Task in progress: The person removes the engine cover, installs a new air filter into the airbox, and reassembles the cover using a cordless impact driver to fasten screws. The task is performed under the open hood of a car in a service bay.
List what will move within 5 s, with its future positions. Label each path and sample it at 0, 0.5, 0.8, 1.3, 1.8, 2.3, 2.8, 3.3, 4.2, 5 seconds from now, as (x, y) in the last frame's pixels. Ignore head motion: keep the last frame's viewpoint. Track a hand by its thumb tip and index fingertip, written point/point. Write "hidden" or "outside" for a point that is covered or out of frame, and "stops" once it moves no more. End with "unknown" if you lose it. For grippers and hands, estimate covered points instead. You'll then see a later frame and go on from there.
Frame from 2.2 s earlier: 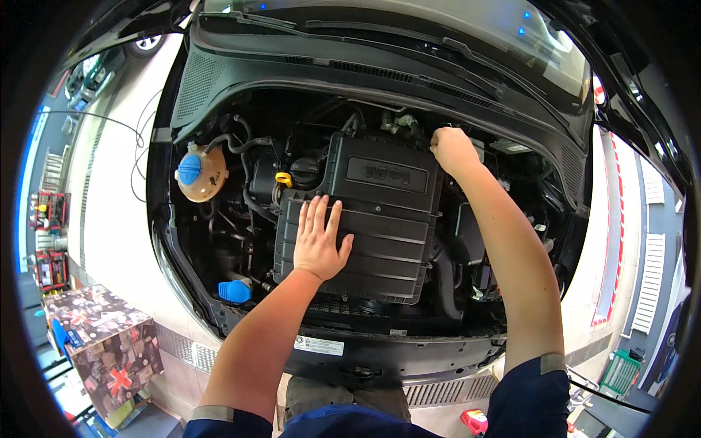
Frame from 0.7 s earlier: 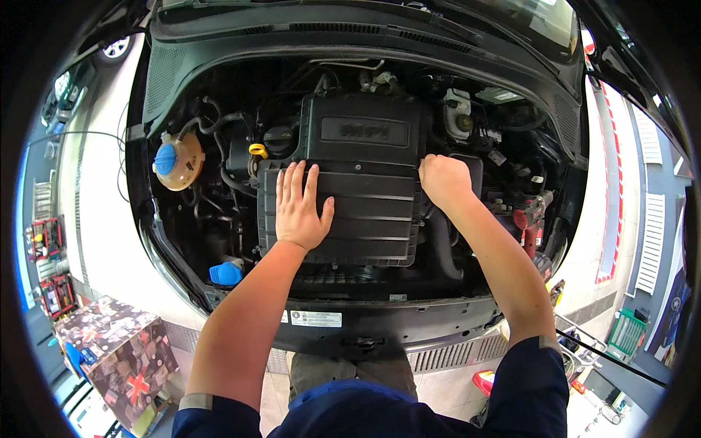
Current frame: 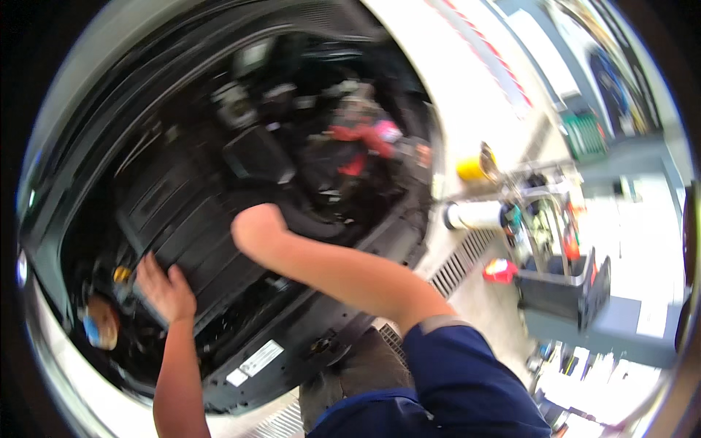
red and black cordless drill driver: (367, 131) (367, 131) (367, 131) (367, 131) (367, 131) (367, 131) (367, 131) (371, 119) (209, 212) (188, 213)
left hand: (169, 269)/(147, 253) (164, 249)/(139, 241) (365, 384)/(366, 373) (421, 391)/(414, 374) unknown
right hand: (247, 236)/(249, 238) (382, 361)/(385, 354) (426, 395)/(420, 394) (459, 339)/(455, 338) (455, 289)/(448, 285) (437, 356)/(436, 352) (414, 256)/(416, 238) (378, 140)/(390, 116) (232, 220)/(230, 206) (211, 222)/(206, 212)

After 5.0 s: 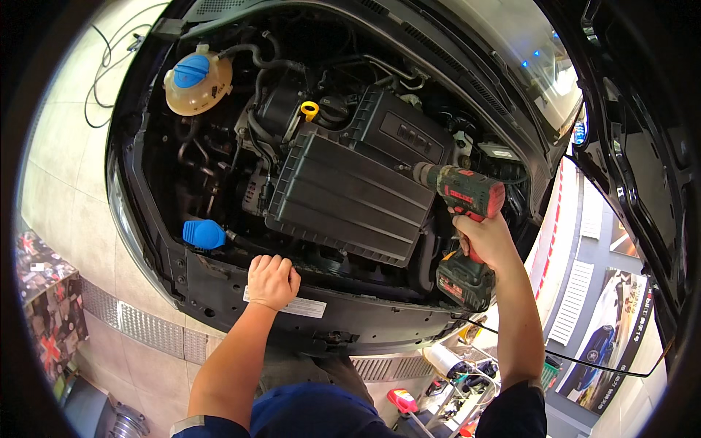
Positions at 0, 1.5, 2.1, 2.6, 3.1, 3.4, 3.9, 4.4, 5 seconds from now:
red and black cordless drill driver: (469, 208) (467, 178) (465, 181) (461, 177) (464, 183) (459, 178) stops
right hand: (457, 222)/(454, 211) (473, 200)/(472, 183) (467, 203)/(468, 187) (463, 202)/(466, 186) (458, 207)/(460, 194) (457, 203)/(459, 184) stops

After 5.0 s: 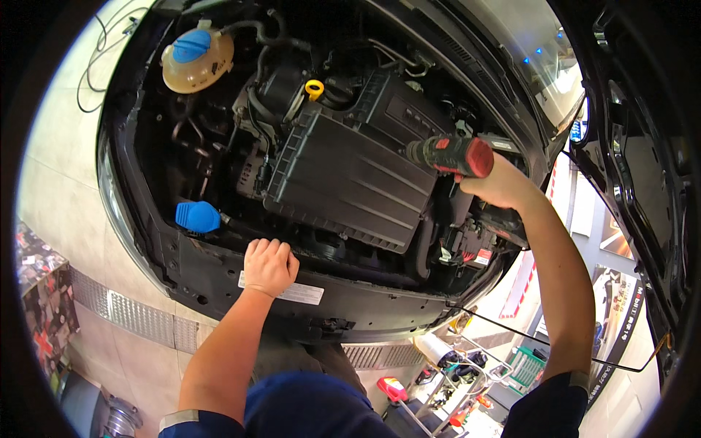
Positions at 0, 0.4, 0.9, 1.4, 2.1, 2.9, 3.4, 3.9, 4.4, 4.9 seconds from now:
red and black cordless drill driver: (462, 162) (500, 154) (435, 127) (426, 124) (377, 116) (351, 101) (352, 109) (351, 112) (354, 114) (367, 107)
left hand: (290, 254)/(284, 257) (289, 256)/(283, 259) (290, 256)/(285, 258) (291, 256)/(286, 258) (292, 255)/(286, 260) (295, 255)/(289, 259) stops
right hand: (461, 187)/(460, 172) (483, 177)/(480, 169) (428, 153)/(437, 153) (417, 152)/(425, 151) (374, 146)/(374, 145) (356, 132)/(362, 127) (356, 140)/(363, 136) (352, 144)/(359, 140) (353, 147)/(359, 142) (367, 140)/(375, 136)

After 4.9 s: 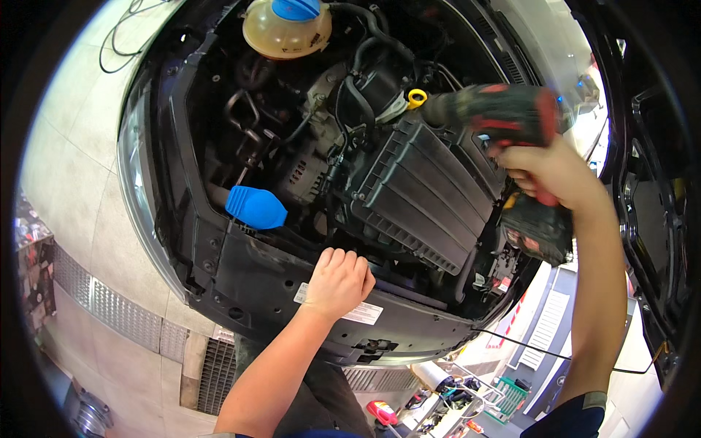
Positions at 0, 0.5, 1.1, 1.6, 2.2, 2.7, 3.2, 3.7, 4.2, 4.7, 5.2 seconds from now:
red and black cordless drill driver: (512, 134) (547, 292) (542, 256) (537, 249) (537, 248) (539, 242) (542, 228) (539, 232) (537, 232) (536, 233) (566, 234)
left hand: (365, 269)/(355, 273) (358, 267)/(352, 271) (342, 268)/(338, 271) (341, 269)/(338, 272) (343, 271)/(337, 273) (343, 271)/(338, 273) (436, 365)/(434, 358) (437, 356)/(428, 349) stops
right hand: (509, 162)/(509, 161) (532, 303)/(533, 300) (530, 262)/(529, 263) (526, 256)/(527, 258) (526, 257)/(523, 253) (531, 253)/(532, 254) (538, 243)/(540, 245) (536, 245)/(535, 233) (535, 248)/(534, 232) (533, 247)/(533, 234) (552, 241)/(551, 223)

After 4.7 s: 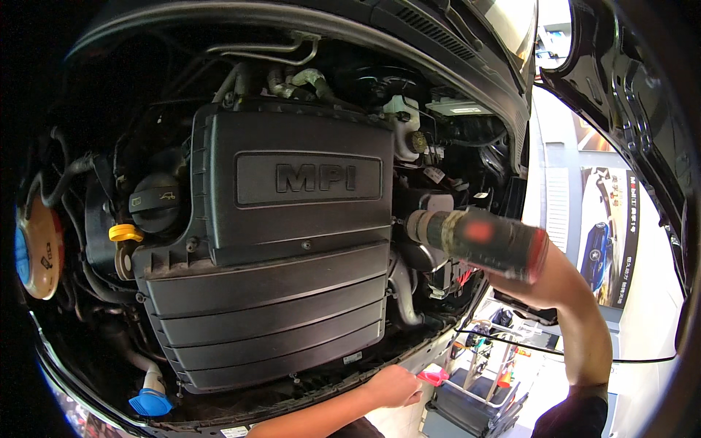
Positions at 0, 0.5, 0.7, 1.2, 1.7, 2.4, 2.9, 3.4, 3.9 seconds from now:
red and black cordless drill driver: (493, 250) (553, 256) (545, 178) (538, 184) (479, 361) (446, 385) (437, 386) (433, 376) (513, 293)
left hand: (420, 395)/(404, 391) (415, 393)/(401, 388) (419, 396)/(404, 391) (417, 397)/(404, 392) (398, 390)/(397, 379) (377, 269)/(379, 243) (390, 239)/(372, 210) (384, 232)/(382, 226) (399, 217)/(380, 216)
right hand: (490, 282)/(487, 252) (523, 284)/(518, 234) (529, 217)/(521, 197) (520, 221)/(515, 197) (462, 380)/(463, 367) (439, 399)/(436, 386) (429, 398)/(424, 385) (433, 403)/(426, 387) (492, 312)/(507, 276)

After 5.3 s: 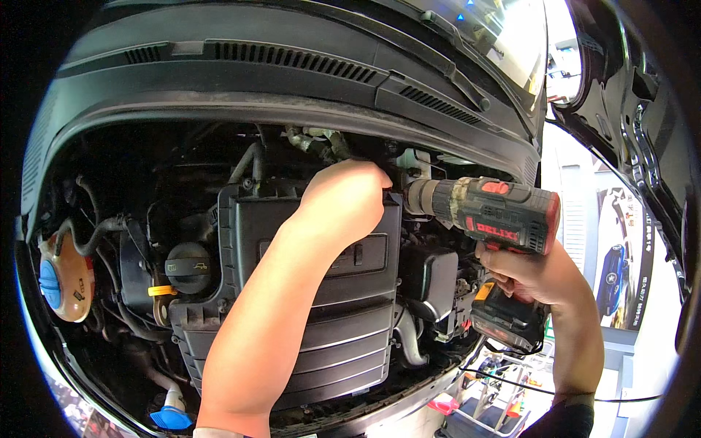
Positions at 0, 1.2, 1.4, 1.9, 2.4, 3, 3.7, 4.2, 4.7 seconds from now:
red and black cordless drill driver: (502, 228) (490, 191) (485, 191) (477, 193) (475, 186) (480, 190) (476, 191) (471, 184) (473, 179)
right hand: (487, 263)/(484, 253) (501, 236)/(495, 217) (495, 233)/(489, 210) (492, 235)/(487, 207) (489, 233)/(482, 208) (485, 228)/(478, 203) stops

